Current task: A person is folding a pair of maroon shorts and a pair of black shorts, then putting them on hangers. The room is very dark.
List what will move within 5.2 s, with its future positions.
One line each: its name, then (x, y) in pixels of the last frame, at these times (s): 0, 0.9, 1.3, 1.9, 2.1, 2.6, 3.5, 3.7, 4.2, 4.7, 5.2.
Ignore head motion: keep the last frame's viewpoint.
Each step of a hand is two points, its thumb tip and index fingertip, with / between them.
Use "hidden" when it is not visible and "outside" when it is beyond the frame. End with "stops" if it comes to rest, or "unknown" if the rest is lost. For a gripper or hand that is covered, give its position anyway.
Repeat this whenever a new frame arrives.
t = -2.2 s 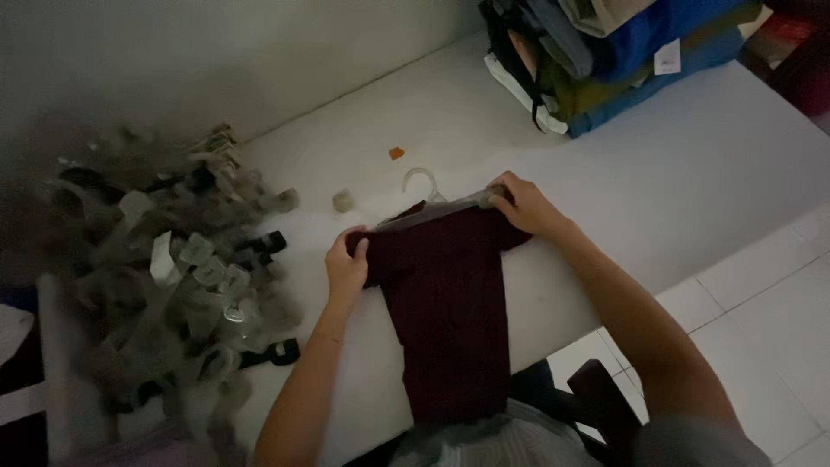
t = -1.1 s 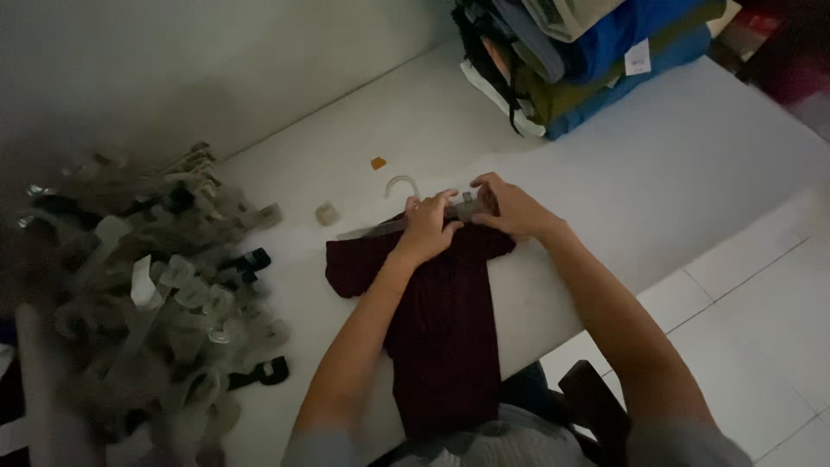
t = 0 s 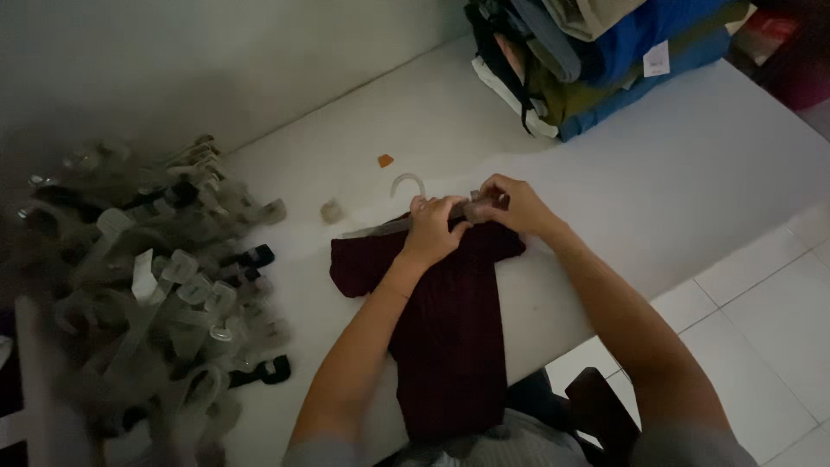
left hand: (470, 221)/(462, 199) (468, 224)/(471, 202) (468, 224)/(464, 198) (468, 226)/(462, 204) (469, 224)/(462, 203) (476, 218)/(470, 212) (472, 219)/(455, 209) (459, 211)/(453, 214) (464, 202)/(458, 204) (461, 203)/(458, 202) (464, 209)/(462, 200)
right hand: (475, 211)/(481, 195) (482, 202)/(482, 205) (485, 215)/(484, 189) (478, 198)/(487, 193) (492, 226)/(510, 218) (490, 216)/(499, 212) (489, 208)/(498, 201) (489, 204)/(501, 199) (481, 200)/(491, 181) (489, 199)/(479, 197) (478, 207)/(474, 181)

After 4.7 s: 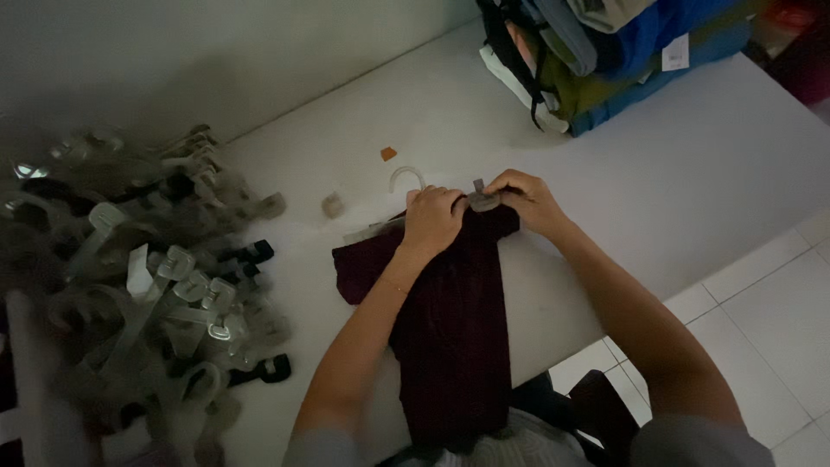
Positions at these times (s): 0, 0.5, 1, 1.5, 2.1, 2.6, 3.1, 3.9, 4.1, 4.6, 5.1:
clear plastic clip hanger: (418, 213) (417, 212) (419, 213) (419, 214) (427, 206) (427, 205) (427, 205) (430, 206) (433, 204) (428, 207) (427, 208)
small clear plastic clip: (332, 205) (332, 205) (332, 205) (332, 205) (332, 205) (332, 205) (332, 205) (324, 184) (353, 203) (361, 229) (364, 256)
left hand: (466, 198)/(463, 197) (470, 205)/(467, 195) (478, 206)/(465, 201) (477, 209)/(465, 203) (380, 237)/(346, 218) (353, 240)/(342, 242) (353, 239)/(347, 228) (361, 249)/(352, 237) (362, 254)/(353, 243) stops
right hand: (495, 194)/(485, 191) (484, 202)/(481, 175) (477, 217)/(481, 184) (480, 215)/(481, 199) (484, 219)/(485, 197) (480, 220)/(484, 195) (484, 220)/(484, 195) (327, 193)/(321, 182) (354, 217)/(349, 201) (373, 246)/(367, 235) (366, 245)/(368, 250)

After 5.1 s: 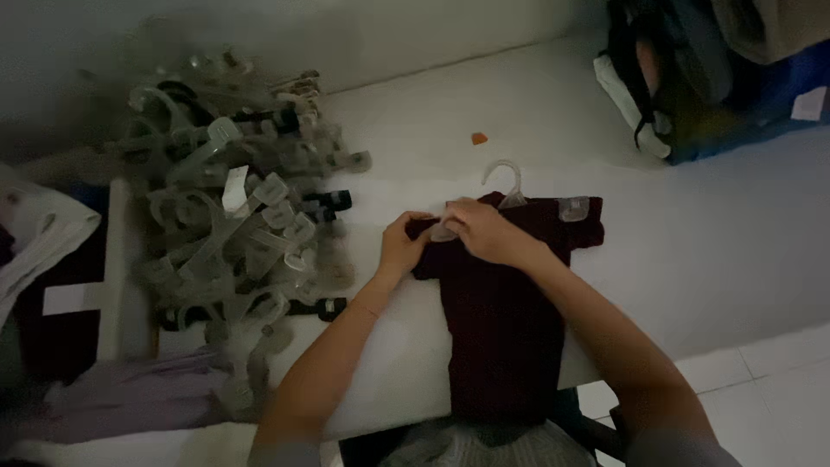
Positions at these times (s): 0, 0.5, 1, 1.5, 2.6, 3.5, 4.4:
right hand: (447, 220)/(446, 225) (443, 233)/(436, 217) (441, 236)/(437, 218) (451, 219)/(442, 204) (454, 219)/(449, 210) (471, 216)/(459, 212) (452, 232)/(445, 218)

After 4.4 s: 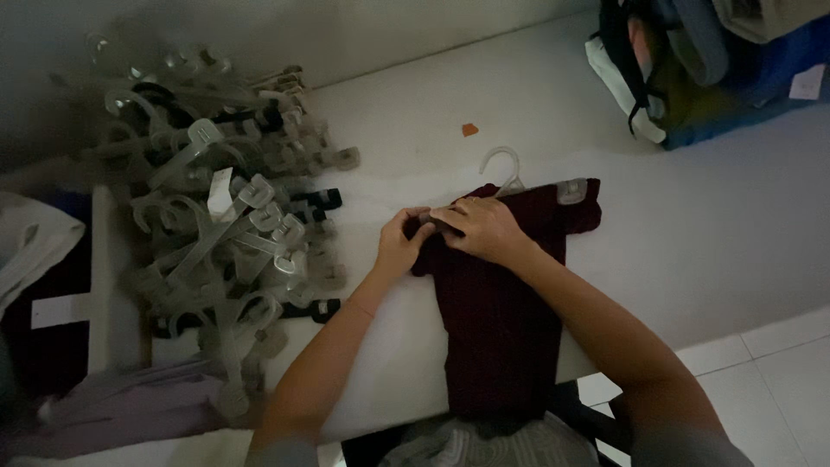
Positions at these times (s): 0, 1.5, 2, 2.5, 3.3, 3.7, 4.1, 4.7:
maroon shorts: (499, 301) (499, 303) (499, 302) (500, 300) (499, 302) (501, 300) (492, 279) (477, 283)
clear plastic clip hanger: (510, 191) (512, 196) (507, 190) (509, 187) (505, 189) (509, 195) (487, 162) (453, 163)
small clear plastic clip: (431, 219) (431, 224) (429, 222) (427, 219) (430, 212) (416, 203) (401, 196) (385, 180)
left hand: (432, 223)/(425, 214) (434, 226)/(427, 218) (435, 223)/(429, 214) (435, 223)/(427, 212) (428, 220)/(418, 202) (429, 228)/(412, 199) (414, 263)/(418, 253) (472, 371)/(499, 358)
right hand: (445, 227)/(437, 214) (434, 220)/(428, 214) (435, 231)/(426, 210) (437, 230)/(423, 205) (436, 225)/(463, 173) (560, 231)/(571, 221) (530, 173)/(541, 164) (516, 315)/(514, 282)

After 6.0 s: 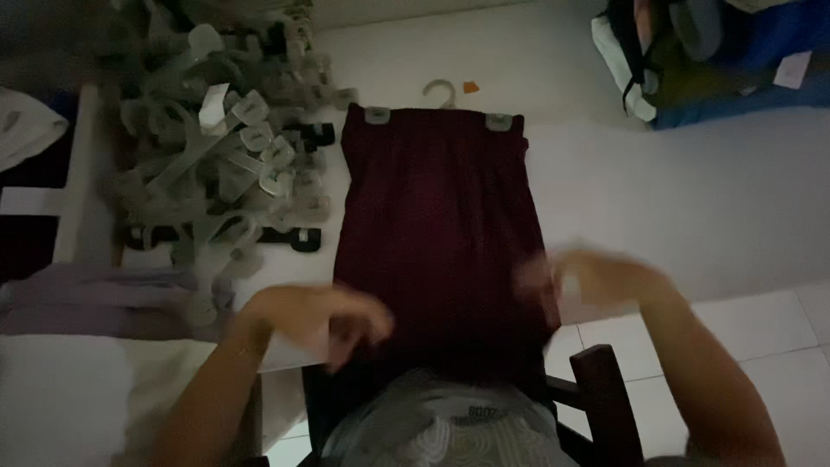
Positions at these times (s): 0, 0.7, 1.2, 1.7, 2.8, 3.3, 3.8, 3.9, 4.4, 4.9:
maroon shorts: (441, 233) (441, 234) (440, 234) (437, 235) (438, 236) (423, 253) (459, 231) (491, 241) (646, 245) (716, 232)
clear plastic clip hanger: (445, 105) (441, 93) (438, 109) (434, 105) (434, 105) (434, 108) (600, 130) (662, 157) outside outside
small clear plastic clip: (377, 115) (374, 119) (373, 126) (369, 123) (369, 123) (366, 119) (539, 89) (603, 114) (825, 139) outside
left hand: (343, 371)/(382, 344) (532, 259)/(536, 218) (353, 141)/(347, 146) (360, 181)/(341, 154) (361, 334)/(350, 307) unknown
right hand: (543, 310)/(538, 302) (497, 108)/(522, 107) (513, 166)/(524, 171) (520, 212)/(546, 206) (536, 273)/(558, 243) (471, 143)/(484, 108) (636, 183)/(645, 173) (691, 220)/(696, 230) outside outside

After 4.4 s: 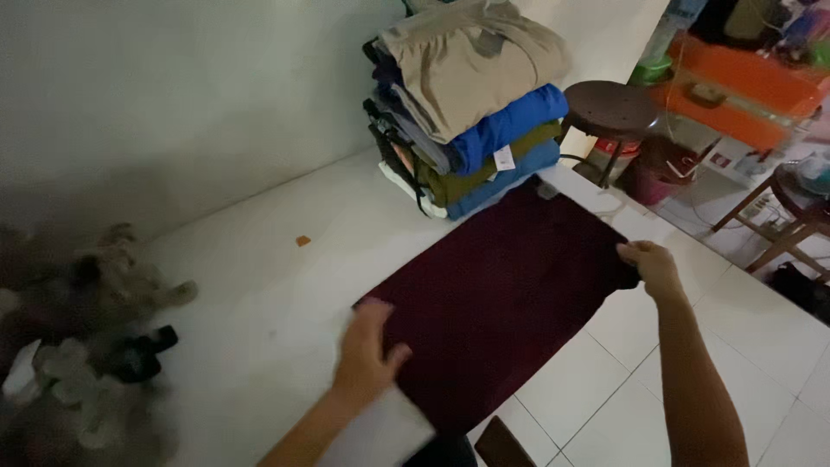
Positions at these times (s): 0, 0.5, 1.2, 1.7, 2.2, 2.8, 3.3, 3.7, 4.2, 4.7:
maroon shorts: (499, 301) (530, 273) (523, 266) (512, 260) (515, 258) (498, 247) (498, 247) hidden hidden hidden
clear plastic clip hanger: (590, 211) (613, 184) (617, 184) (605, 180) (605, 180) hidden hidden hidden hidden hidden
small clear plastic clip: (547, 191) (571, 164) (575, 165) (572, 166) (572, 166) hidden hidden hidden hidden hidden
left hand: (408, 346)/(392, 309) (463, 344)/(465, 307) (407, 238)/(400, 245) (401, 239)/(390, 227) (499, 343)/(498, 308) (467, 380)/(471, 371) (235, 429)/(233, 418) outside unknown
right hand: (619, 247)/(621, 250) (631, 216)/(634, 227) (638, 215)/(642, 223) (593, 215)/(607, 206) (593, 215)/(616, 206) (571, 205)/(575, 207) (352, 231)/(342, 218) (115, 434)/(88, 433) unknown

